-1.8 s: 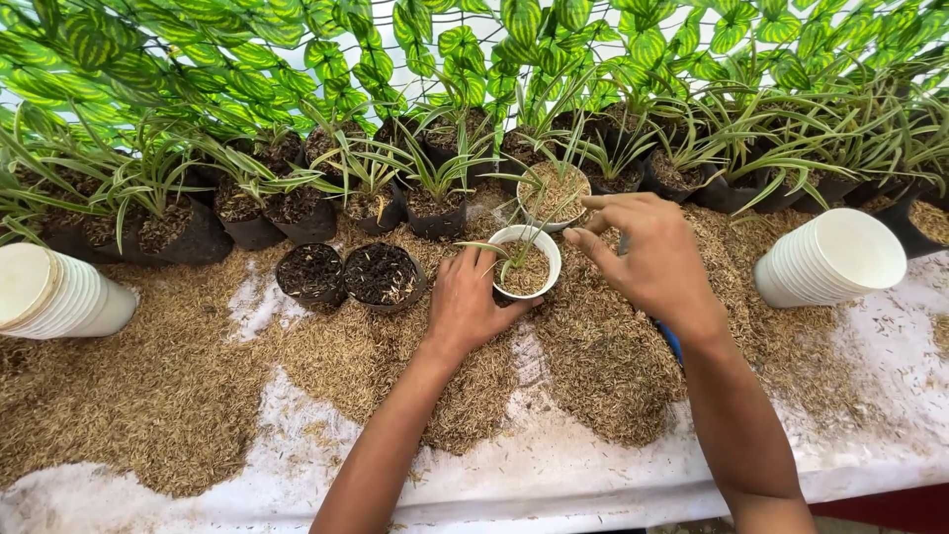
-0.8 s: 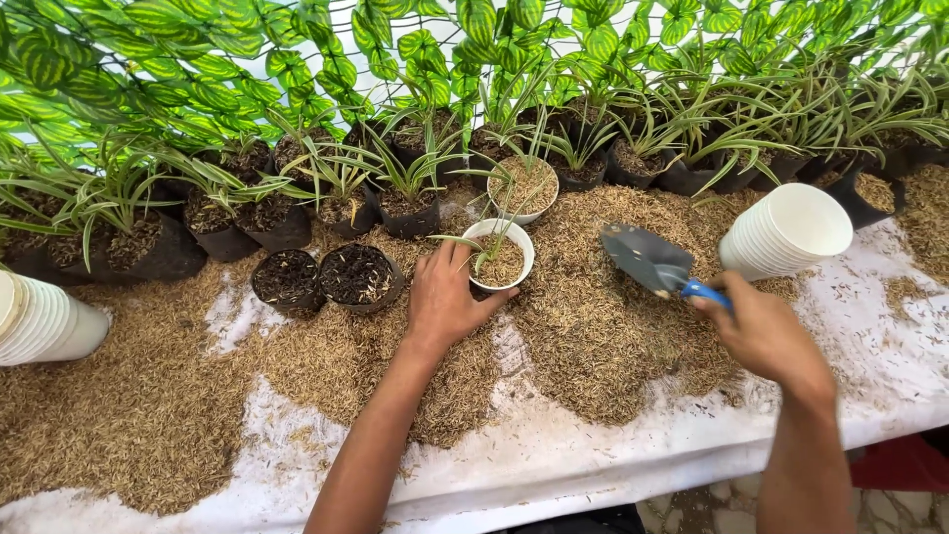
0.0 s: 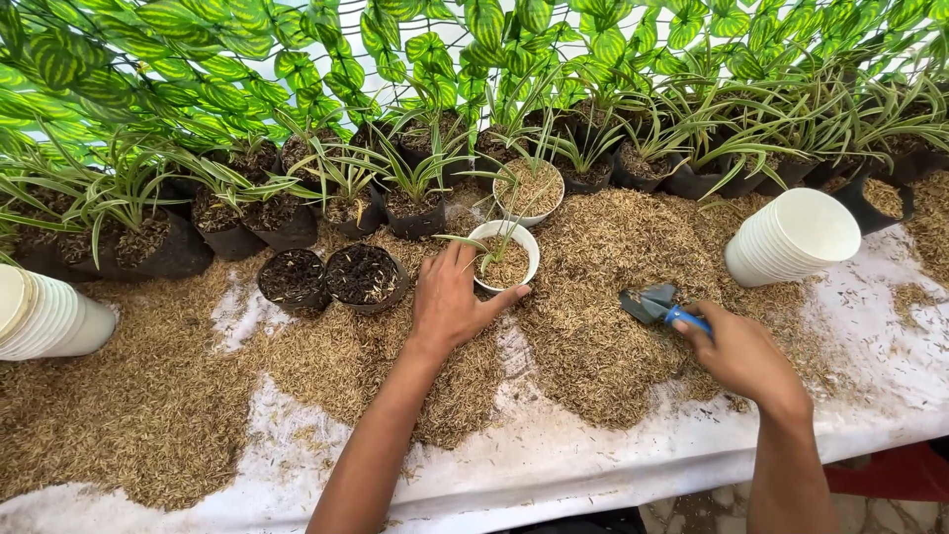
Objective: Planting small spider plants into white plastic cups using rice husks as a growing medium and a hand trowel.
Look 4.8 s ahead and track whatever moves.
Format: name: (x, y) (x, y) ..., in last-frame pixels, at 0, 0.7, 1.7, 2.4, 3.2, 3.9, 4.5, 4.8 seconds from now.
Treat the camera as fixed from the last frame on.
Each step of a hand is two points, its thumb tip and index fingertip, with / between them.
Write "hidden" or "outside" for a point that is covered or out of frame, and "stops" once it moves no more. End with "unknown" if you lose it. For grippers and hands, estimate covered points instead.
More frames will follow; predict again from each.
hand trowel with blue handle: (663, 309) (677, 309) (537, 274) (544, 268) (722, 345) (656, 308) (643, 283) (603, 268)
left hand: (527, 289)/(480, 245) (523, 287)/(479, 243) (499, 290)/(479, 236) (533, 301)/(479, 235) (529, 291)/(481, 231) (523, 297)/(494, 239) (529, 259)/(511, 244) (513, 252)/(505, 249)
right hand: (685, 330)/(685, 334) (716, 328)/(718, 340) (606, 260)/(634, 273) (607, 264)/(620, 278) (777, 363)/(776, 357) (684, 325)/(689, 314) (677, 311)/(681, 294) (632, 301)/(628, 281)

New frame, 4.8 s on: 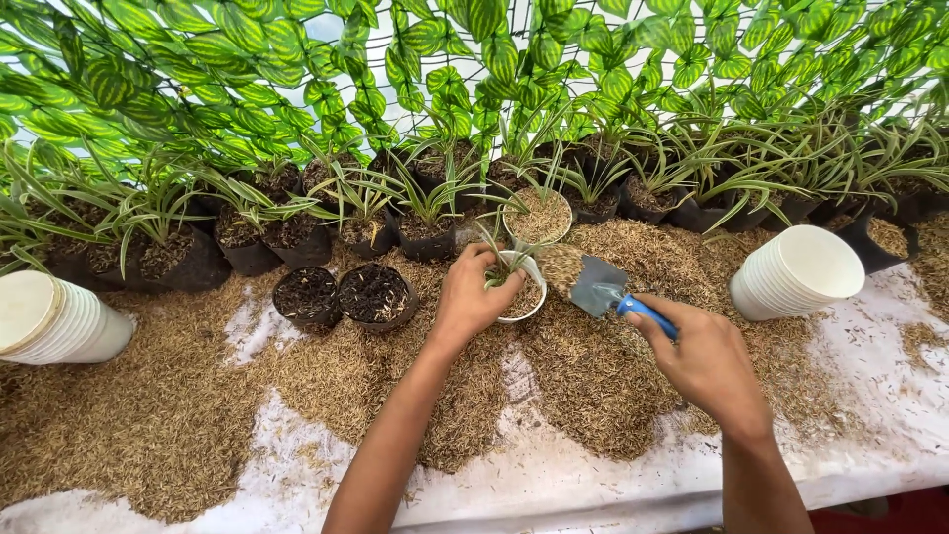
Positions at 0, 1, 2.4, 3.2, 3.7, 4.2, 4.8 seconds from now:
hand trowel with blue handle: (605, 292) (657, 309) (698, 317) (611, 284) (598, 265) (586, 293) (589, 299)
left hand: (519, 276)/(512, 273) (553, 309)/(481, 248) (539, 288)/(509, 261) (523, 270)/(514, 267) (532, 290)/(503, 251) (537, 315)/(510, 255) (535, 319)/(501, 272)
right hand: (635, 328)/(632, 309) (689, 340)/(692, 316) (728, 340)/(733, 328) (641, 310)/(641, 288) (630, 300)/(633, 277) (619, 323)/(618, 300) (620, 337)/(626, 303)

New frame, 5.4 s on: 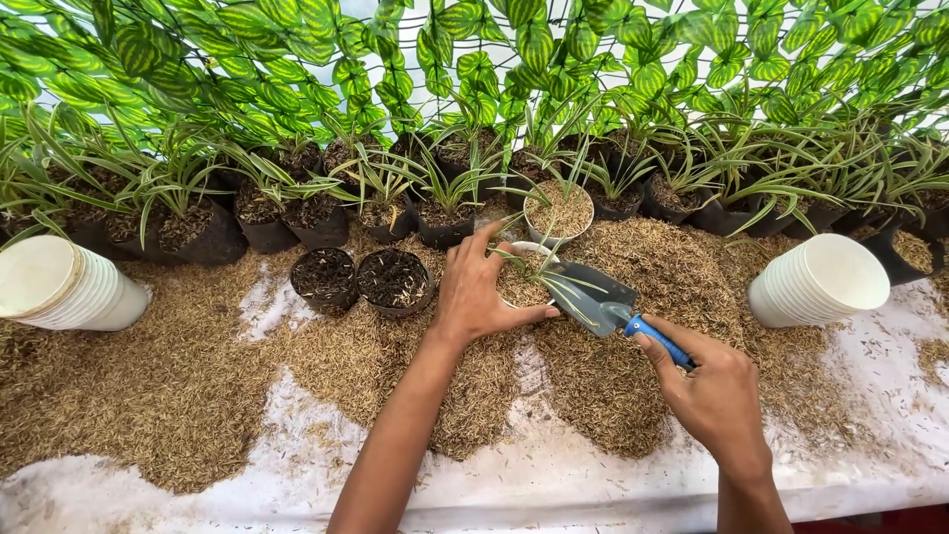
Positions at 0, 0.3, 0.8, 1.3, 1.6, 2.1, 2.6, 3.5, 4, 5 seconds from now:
hand trowel with blue handle: (609, 310) (614, 308) (730, 222) (781, 129) (724, 145) (680, 181) (588, 246) (608, 245) (603, 257) (602, 252)
white plastic cup with small spider plant: (526, 279) (527, 280) (535, 280) (547, 283) (549, 283) (551, 281) stops
left hand: (553, 314)/(521, 256) (553, 315)/(527, 258) (556, 314)/(537, 253) (563, 320)/(547, 247) (555, 307)/(557, 249) (560, 282)/(558, 268) (551, 270)/(546, 269) (544, 266)/(538, 267) (545, 268)/(540, 270) (576, 319)/(544, 264)
right hand: (641, 348)/(649, 318) (645, 346)/(654, 316) (771, 257)/(748, 240) (657, 212)/(731, 114) (644, 196)/(638, 184) (612, 218)/(617, 180) (577, 258)/(569, 237) (614, 243)/(627, 210) (610, 258)/(618, 230) (618, 246)/(623, 220)

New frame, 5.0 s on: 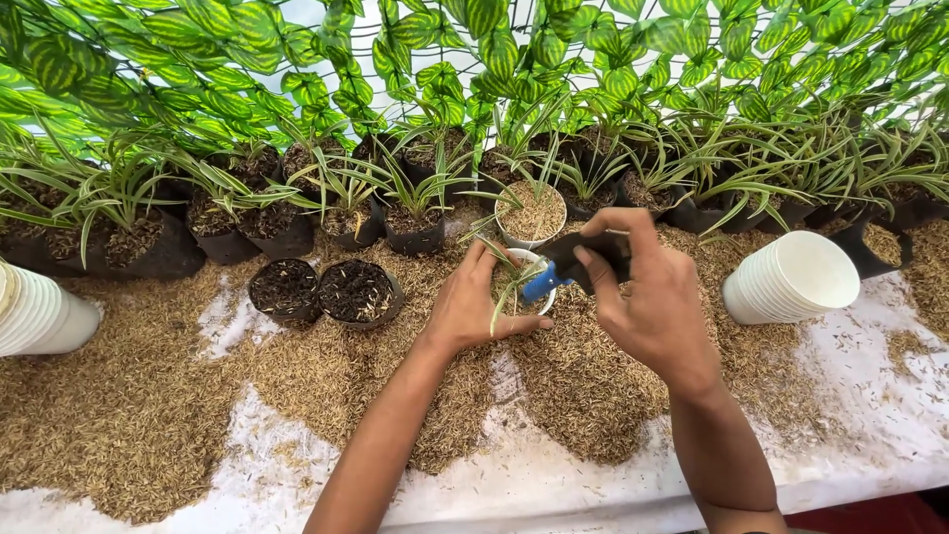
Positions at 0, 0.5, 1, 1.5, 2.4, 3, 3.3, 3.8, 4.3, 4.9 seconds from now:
left hand: (545, 330)/(513, 272) (540, 322)/(490, 241) (530, 322)/(496, 253) (535, 324)/(500, 252) (531, 328)/(505, 250) (537, 325)/(500, 250) (527, 328)/(509, 248) stops
right hand: (584, 257)/(587, 231) (575, 261)/(577, 239) (592, 251)/(595, 230) (591, 243)/(594, 226) (597, 239)/(600, 218) (591, 244)/(588, 222) (598, 240)/(602, 219) (597, 239)/(601, 220) (599, 240)/(601, 221) (593, 252)/(591, 230)

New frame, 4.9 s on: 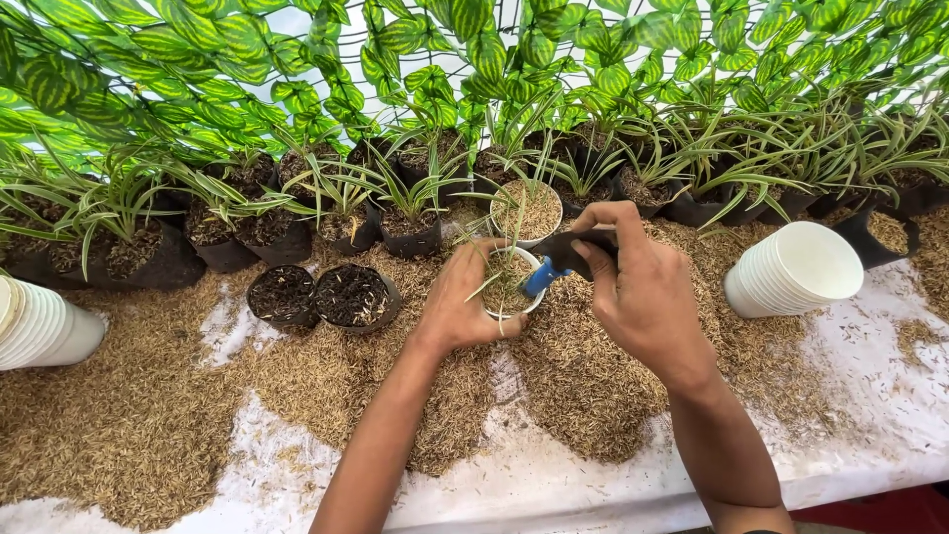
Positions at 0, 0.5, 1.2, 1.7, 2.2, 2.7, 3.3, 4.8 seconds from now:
left hand: (524, 325)/(505, 247) (527, 322)/(506, 245) (538, 325)/(499, 246) (534, 331)/(501, 243) (534, 330)/(498, 239) (534, 331)/(497, 250) (529, 327)/(502, 250) (527, 328)/(486, 257)
right hand: (585, 249)/(580, 228) (577, 248)/(574, 229) (591, 244)/(586, 223) (600, 238)/(598, 219) (588, 240)/(588, 217) (577, 249)/(575, 226) (590, 238)/(579, 219) (582, 236)/(570, 222)

